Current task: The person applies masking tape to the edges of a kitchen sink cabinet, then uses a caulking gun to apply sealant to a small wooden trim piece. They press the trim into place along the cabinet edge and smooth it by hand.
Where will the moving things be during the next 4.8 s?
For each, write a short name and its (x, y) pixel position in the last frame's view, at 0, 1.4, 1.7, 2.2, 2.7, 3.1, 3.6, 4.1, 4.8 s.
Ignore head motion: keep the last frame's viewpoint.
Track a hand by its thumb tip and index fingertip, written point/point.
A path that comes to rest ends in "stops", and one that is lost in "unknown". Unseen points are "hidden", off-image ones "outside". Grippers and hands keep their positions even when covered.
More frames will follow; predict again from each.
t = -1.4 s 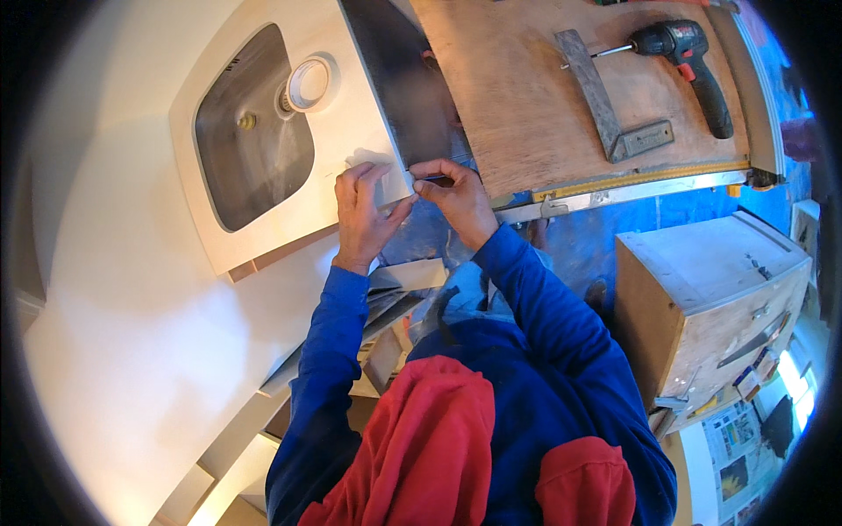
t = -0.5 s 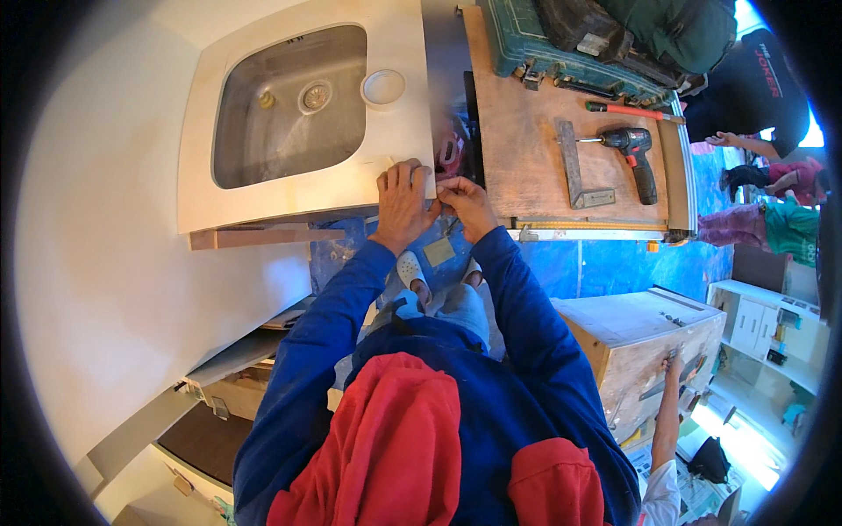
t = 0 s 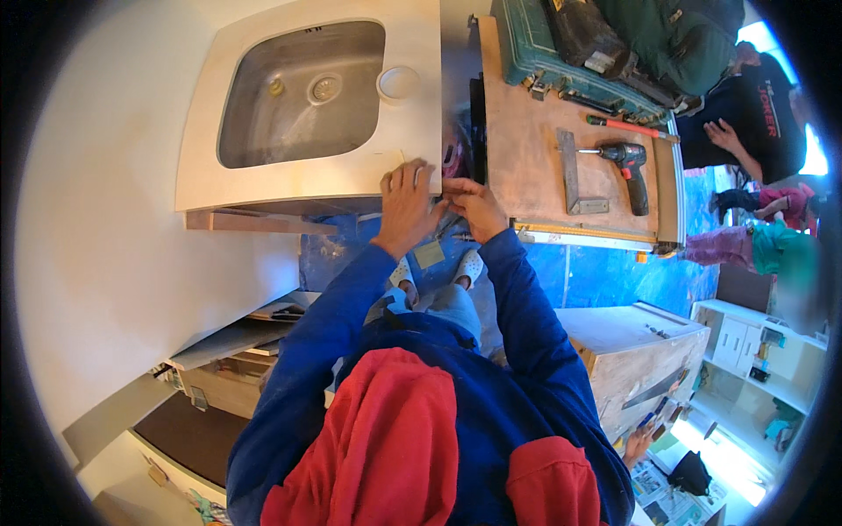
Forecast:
left hand: (436, 203)/(429, 175) (366, 180)/(363, 186) (368, 187)/(368, 189) (434, 262)/(436, 265) (437, 229)/(439, 222) (437, 204)/(432, 189) (426, 206)/(421, 190) (419, 201)/(418, 197) (424, 192)/(425, 185)
right hand: (453, 196)/(442, 184) (460, 189)/(438, 173) (466, 188)/(452, 162) (465, 194)/(452, 162) (464, 204)/(455, 173) (459, 212)/(444, 179) (457, 202)/(438, 179) (459, 184)/(445, 171) (433, 175)/(425, 167)

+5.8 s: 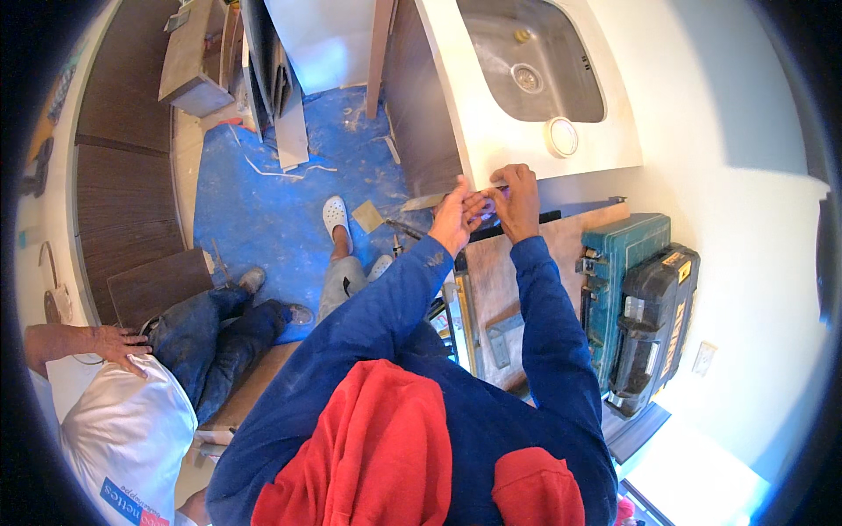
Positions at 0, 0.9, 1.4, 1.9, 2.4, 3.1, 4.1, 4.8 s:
small white trim strip: (489, 189) (495, 195) (495, 195) (487, 193) (475, 185) stops
left hand: (458, 177)/(476, 191) (479, 201)/(479, 199) (483, 202)/(479, 199) (474, 201)/(478, 196) (465, 187)/(469, 183) (458, 185)/(463, 178) (467, 185)/(469, 187) (456, 185)/(461, 187)
right hand: (491, 192)/(498, 178) (493, 197)/(501, 183) (495, 197)/(501, 182) (497, 194)/(496, 179) (491, 187)/(491, 174) (487, 189)/(488, 174) (490, 188)/(489, 177) (524, 164)/(529, 150)

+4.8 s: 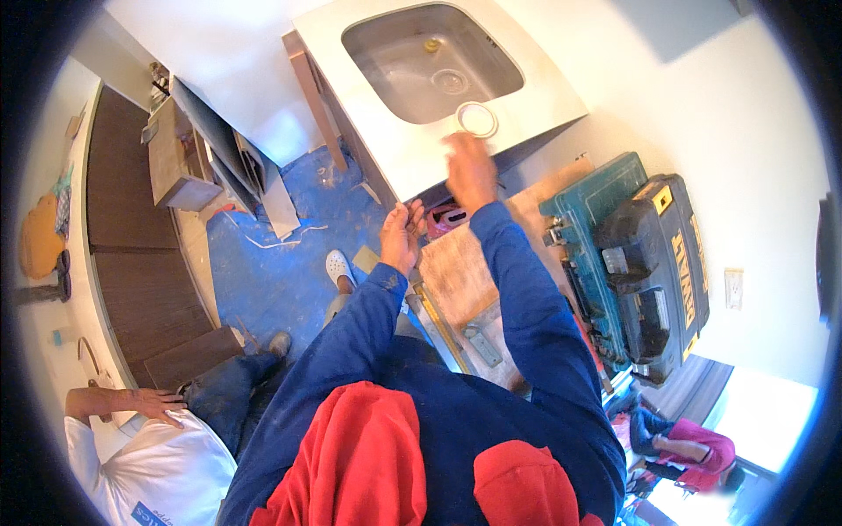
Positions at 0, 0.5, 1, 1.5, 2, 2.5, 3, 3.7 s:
roll of masking tape: (476, 120) (512, 202) (506, 249) (505, 250) (504, 295) (495, 308) (518, 326) (499, 334)
small white trim strip: (413, 201) (419, 199) (417, 198) (410, 228) (398, 284) (406, 294) (424, 305) (417, 303)
left hand: (399, 204)/(407, 204) (404, 201)/(412, 200) (411, 200)/(414, 198) (431, 226)/(434, 221) (476, 316)/(480, 294) (481, 333)/(487, 314) (473, 321)/(494, 302) (485, 343)/(477, 345)
right hand: (448, 162)/(446, 147) (506, 215)/(512, 206) (500, 271)/(506, 261) (521, 273)/(516, 262) (533, 307)/(522, 289) (514, 311)/(510, 293) (549, 345)/(556, 303) (515, 324)/(518, 299)

